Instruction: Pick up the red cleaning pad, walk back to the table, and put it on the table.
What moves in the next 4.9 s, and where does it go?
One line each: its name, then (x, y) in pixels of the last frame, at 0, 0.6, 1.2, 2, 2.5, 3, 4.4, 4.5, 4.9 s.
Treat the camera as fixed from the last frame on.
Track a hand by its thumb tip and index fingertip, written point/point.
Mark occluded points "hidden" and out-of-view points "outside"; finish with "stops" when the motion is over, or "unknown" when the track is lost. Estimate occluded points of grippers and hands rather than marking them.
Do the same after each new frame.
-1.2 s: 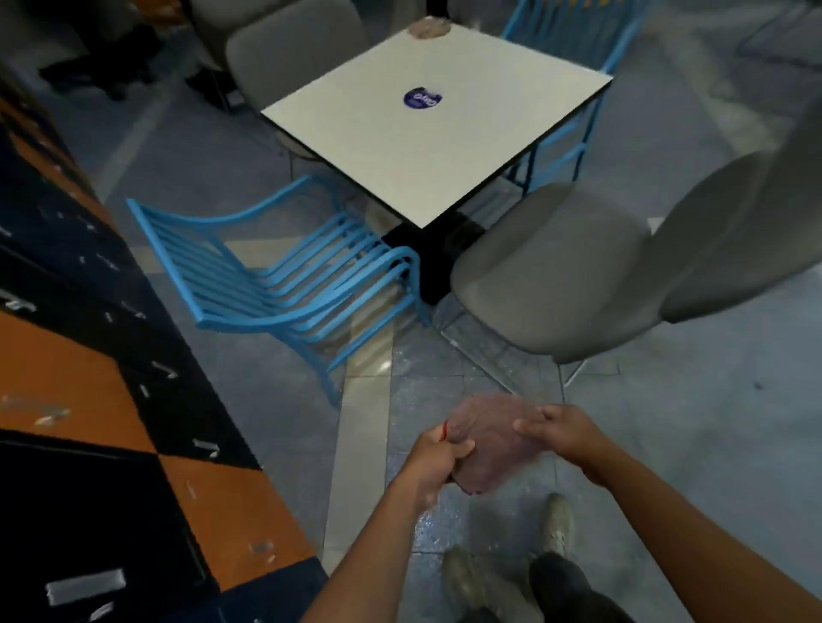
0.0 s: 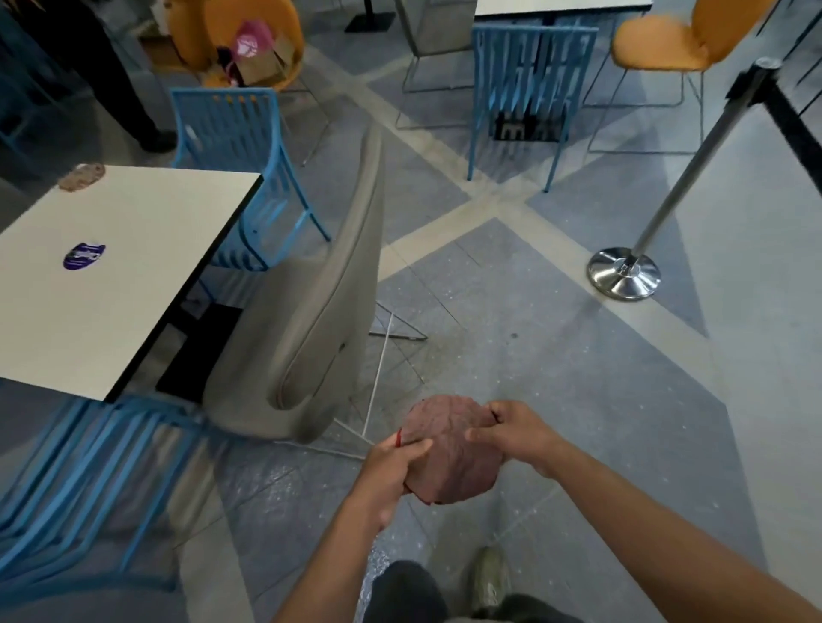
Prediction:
round reddish cleaning pad: (451, 448) (483, 347) (478, 241) (454, 140) (418, 95) (393, 63) (265, 45) (257, 44) (223, 46)
left hand: (433, 446)/(435, 430) (467, 342)/(472, 334) (464, 239)/(467, 234) (437, 141)/(437, 139) (403, 96)/(403, 97) (381, 68)/(378, 69) (259, 48)/(256, 46) (251, 46)/(248, 43) (220, 46)/(217, 51)
right hand: (467, 438)/(478, 434) (501, 341)/(505, 340) (495, 232)/(499, 233) (465, 129)/(466, 131) (427, 82)/(428, 84) (399, 52)/(400, 52) (263, 40)/(262, 42) (255, 40)/(254, 42) (218, 40)/(216, 44)

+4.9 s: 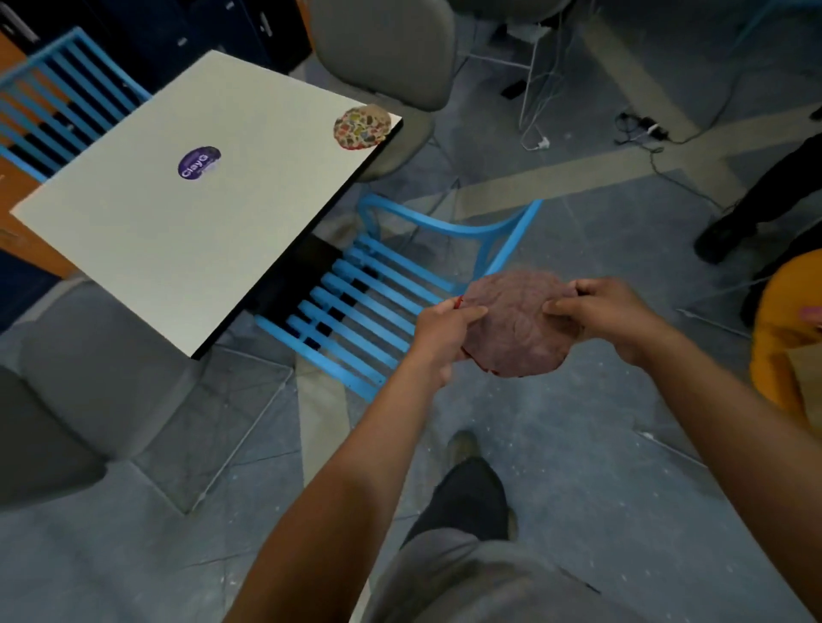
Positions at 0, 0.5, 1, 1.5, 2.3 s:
round reddish cleaning pad: (518, 322) (505, 213) (494, 144) (434, 106) (340, 67)
left hand: (486, 314)/(487, 306) (477, 208)/(479, 204) (465, 143)/(466, 144) (409, 99)/(408, 106) (332, 77)/(325, 83)
right hand: (545, 309)/(546, 303) (528, 197)/(526, 195) (508, 122)/(508, 120) (436, 82)/(443, 85) (348, 51)/(349, 48)

